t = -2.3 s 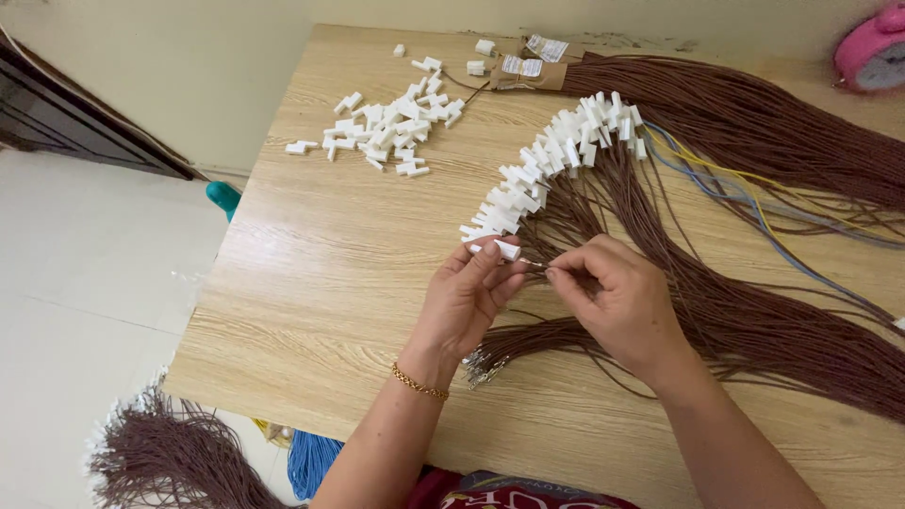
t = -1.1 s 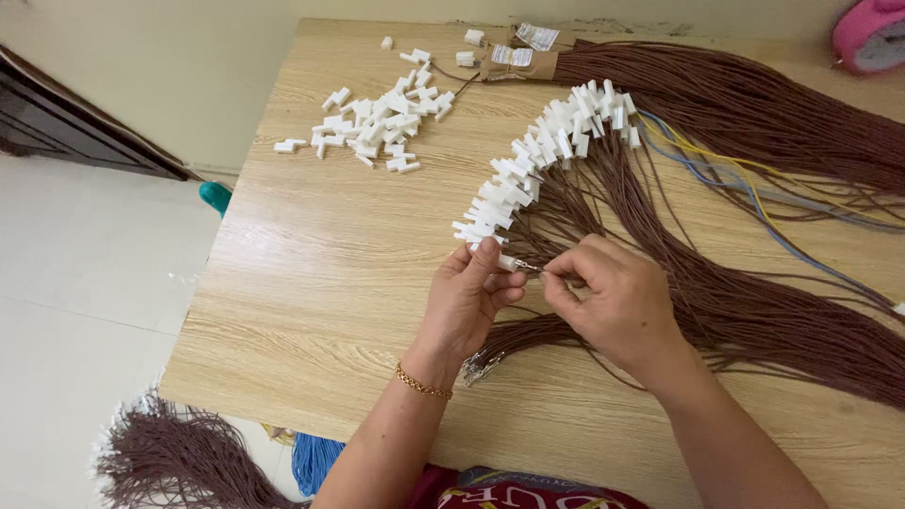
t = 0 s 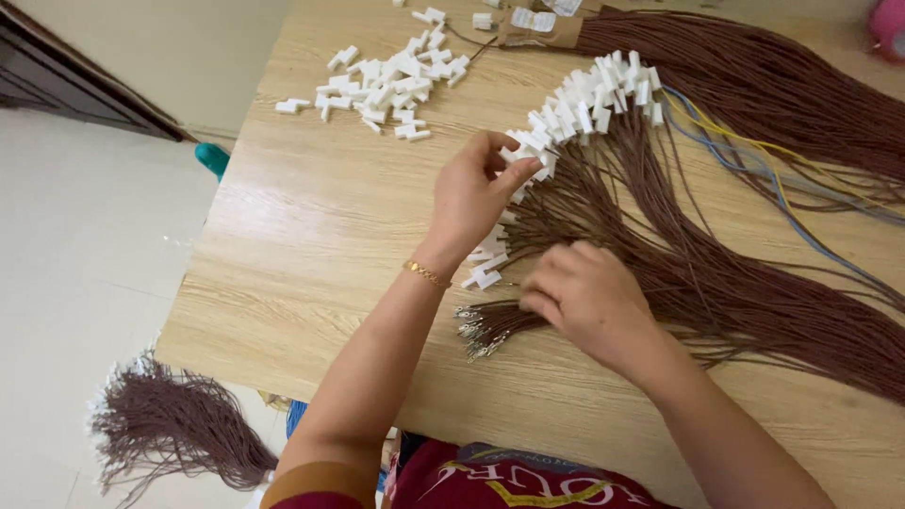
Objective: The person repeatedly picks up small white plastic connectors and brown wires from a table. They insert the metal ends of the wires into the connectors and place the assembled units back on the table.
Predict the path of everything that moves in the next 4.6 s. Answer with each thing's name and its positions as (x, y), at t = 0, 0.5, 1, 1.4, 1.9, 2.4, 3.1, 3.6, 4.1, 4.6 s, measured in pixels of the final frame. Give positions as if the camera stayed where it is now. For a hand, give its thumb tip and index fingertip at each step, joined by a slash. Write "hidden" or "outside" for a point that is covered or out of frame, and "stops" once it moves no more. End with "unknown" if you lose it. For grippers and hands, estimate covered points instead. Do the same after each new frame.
white plastic connector: (413, 133) (413, 133) (413, 143) (470, 196) (515, 225) (529, 239) (519, 223) (516, 226) (524, 231) (518, 242)
brown wire with metal terminal: hidden (524, 293) (535, 257) (551, 239) (556, 238) (554, 243) (557, 239) (545, 254) (554, 248) (551, 256)
left hand: (538, 163)/(512, 152) (391, 146)/(382, 137) (417, 157)/(411, 137) (460, 199)/(480, 179) (507, 236)/(514, 212) (495, 219)/(529, 225) (511, 236)/(525, 214) (513, 237)/(517, 211) (510, 237)/(517, 222) (506, 227)/(509, 234)
right hand: (525, 305)/(531, 291) (530, 307)/(536, 298) (548, 271)/(547, 266) (562, 253)/(562, 245) (567, 249)/(571, 238) (561, 253)/(569, 244) (568, 248)/(573, 237) (552, 263)/(556, 253) (561, 257)/(568, 247) (555, 266)/(567, 258)

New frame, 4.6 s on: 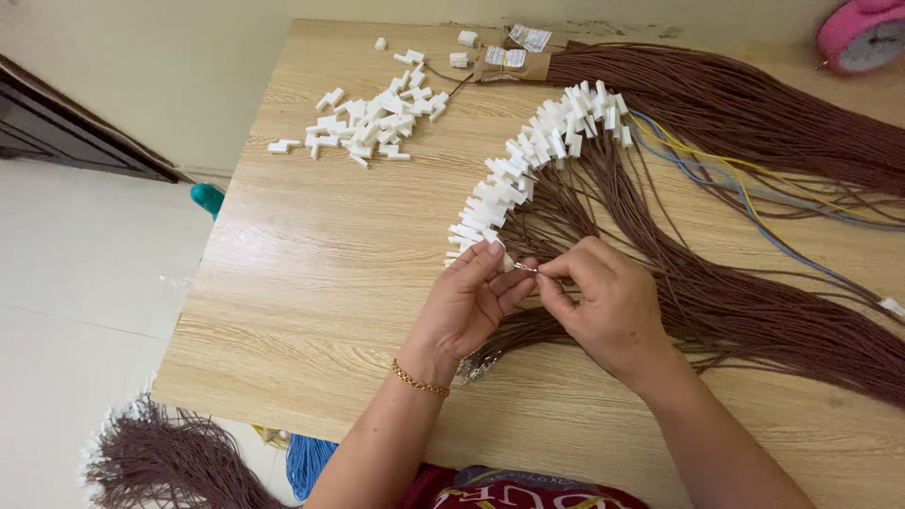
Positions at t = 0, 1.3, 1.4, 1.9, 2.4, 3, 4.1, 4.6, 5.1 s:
white plastic connector: (505, 259) (521, 240) (496, 229) hidden hidden hidden hidden hidden hidden
brown wire with metal terminal: (536, 270) (547, 250) hidden hidden hidden hidden hidden hidden hidden
white plastic connector: (394, 153) (394, 153) (394, 153) (376, 147) (451, 218) (499, 250) (504, 254) stops
brown wire with metal terminal: hidden hidden hidden (505, 294) (521, 271) (536, 254) (535, 266) (532, 272) (528, 269)
left hand: (493, 246)/(497, 252) (493, 226)/(484, 210) (426, 184)/(418, 164) (399, 162)/(404, 156) (442, 217)/(445, 199) (487, 247)/(490, 245) (492, 249)/(493, 249) stops
right hand: (540, 279)/(550, 271) (549, 252)/(557, 243) (563, 236)/(579, 203) (508, 307)/(509, 293) (526, 276)/(529, 274) (550, 269)/(547, 255) (547, 278)/(553, 271) (538, 273)/(548, 276) (532, 277)/(542, 269)

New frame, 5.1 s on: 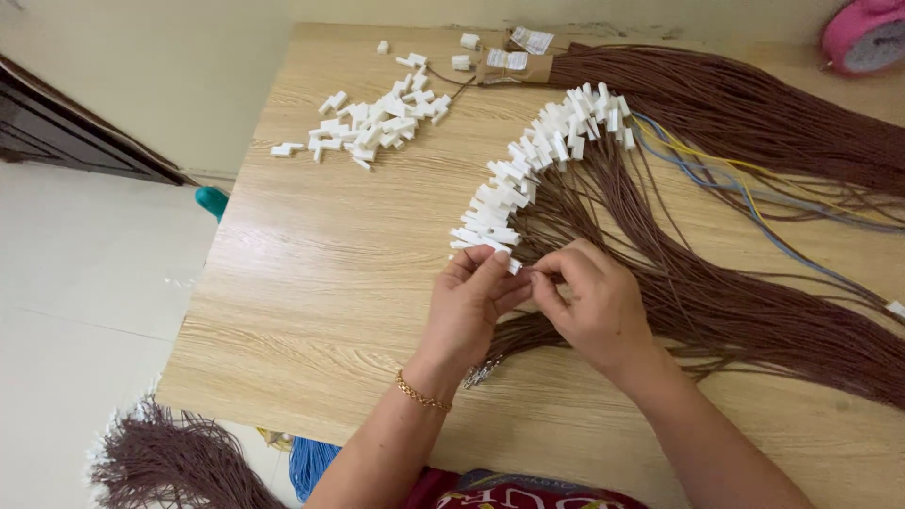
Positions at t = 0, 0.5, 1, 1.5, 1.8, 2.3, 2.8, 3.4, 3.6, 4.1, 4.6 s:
white plastic connector: (506, 260) (503, 233) hidden hidden hidden hidden hidden hidden hidden hidden hidden
white plastic connector: hidden hidden hidden (391, 200) (477, 246) (505, 272) (495, 268) (497, 273) (499, 276) stops
brown wire with metal terminal: hidden hidden (508, 310) (520, 288) (522, 275) (537, 269) (534, 270) (533, 277) (533, 281) (525, 282) (526, 285)
left hand: (499, 253)/(498, 253) (453, 201)/(432, 191) (384, 167)/(355, 159) (391, 212)/(382, 196) (476, 265)/(475, 242) (495, 272)/(507, 254) (493, 272)/(496, 251) (495, 278)/(501, 262) (499, 282)/(505, 267) (501, 280)/(508, 267) (508, 286)/(512, 276)
right hand: (535, 279)/(544, 270) (547, 256)/(556, 227) (514, 319)/(522, 307) (528, 298)/(529, 290) (534, 285)/(530, 278) (547, 276)/(547, 267) (543, 274)/(547, 271) (540, 283)/(546, 280) (538, 286)/(547, 285) (527, 287)/(531, 280) (528, 289)/(535, 286)

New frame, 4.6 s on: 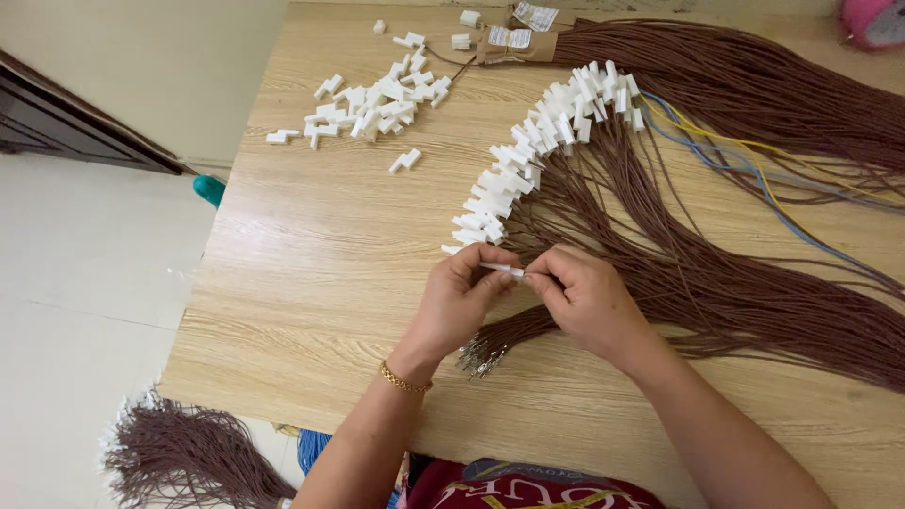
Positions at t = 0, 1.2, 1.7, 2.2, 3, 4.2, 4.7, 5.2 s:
white plastic connector: (406, 161) (445, 216) (492, 252) (496, 258) (515, 256) hidden hidden hidden
brown wire with metal terminal: hidden (513, 260) (535, 249) (534, 260) (534, 260) hidden hidden hidden
pile of white plastic connectors: (379, 102) (379, 102) (379, 102) (379, 102) (379, 102) (378, 112) (370, 125) (366, 171)
left hand: (509, 275)/(514, 265) (444, 217)/(443, 202) (482, 253)/(489, 239) (482, 251)/(494, 240) (498, 247)/(507, 238) (449, 113)/(427, 73) (447, 125)/(435, 102) (408, 183)/(401, 151)
right hand: (530, 278)/(537, 275) (526, 274)/(521, 263) (545, 257)/(546, 250) (541, 269)/(549, 258) (538, 259)/(544, 255) (523, 300)/(522, 291) stops

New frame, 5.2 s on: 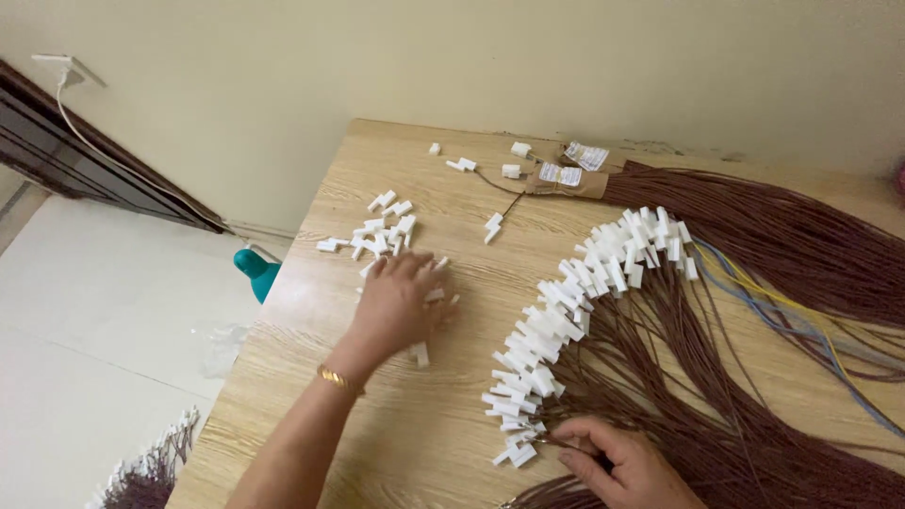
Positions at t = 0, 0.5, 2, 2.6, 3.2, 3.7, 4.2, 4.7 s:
pile of white plastic connectors: (406, 283) (395, 392) stops
white plastic connector: (332, 245) (332, 245) hidden (537, 401) (548, 409) (552, 414) stops
brown wire with metal terminal: (549, 440) hidden (611, 466) (597, 432) (604, 434) (605, 441) stops
left hand: (451, 308)/(447, 274) (436, 162)/(442, 145) (333, 249)/(340, 235) (523, 397)/(529, 355) (542, 410)/(541, 370) (544, 413)/(545, 376) stops
right hand: (567, 459)/(559, 436) (581, 461)/(581, 446) (614, 481)/(610, 465) (612, 451)/(611, 434) (619, 453)/(620, 440) (621, 456)/(623, 450) (617, 462)/(623, 464) (614, 461)/(627, 465)

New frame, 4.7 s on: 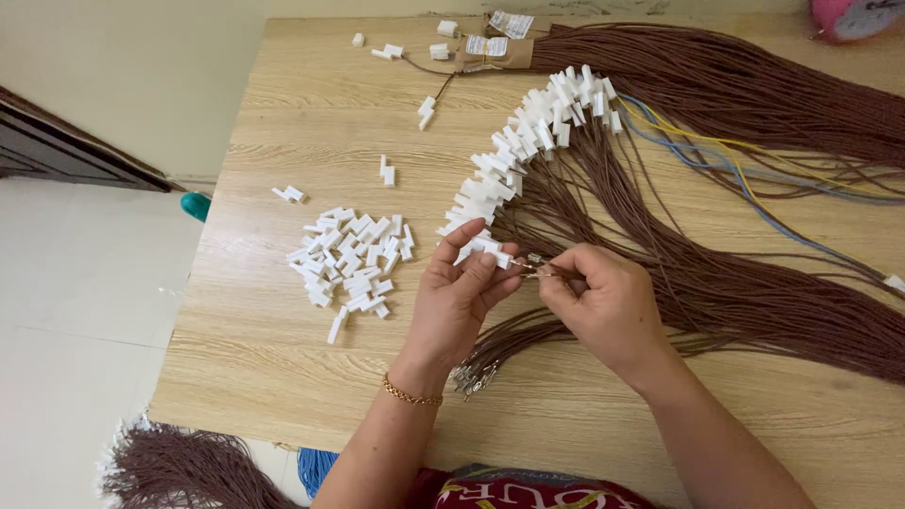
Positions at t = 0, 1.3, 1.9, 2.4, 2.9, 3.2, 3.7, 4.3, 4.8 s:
white plastic connector: hidden hidden (484, 244) (497, 252) (489, 255) (491, 255) (490, 255) (499, 260) hidden
brown wire with metal terminal: (544, 262) (560, 227) (534, 251) (539, 251) (539, 256) (538, 259) (540, 260) (532, 264) hidden
brown wire with metal terminal: (537, 274) hidden hidden hidden hidden hidden hidden hidden (558, 239)
left hand: (486, 256)/(483, 224) (385, 227)/(382, 227) (475, 248)/(488, 218) (489, 260)/(499, 238) (489, 259)/(494, 239) (484, 258)/(493, 236) (486, 257)/(495, 235) (499, 263)/(507, 242) (456, 201)/(450, 174)
right hand: (544, 276)/(555, 278) (568, 249)/(565, 234) (543, 265)/(543, 255) (551, 265)/(549, 250) (548, 267)/(552, 258) (547, 269)/(552, 262) (551, 270)/(552, 265) (540, 268)/(544, 265) (557, 238)/(551, 225)

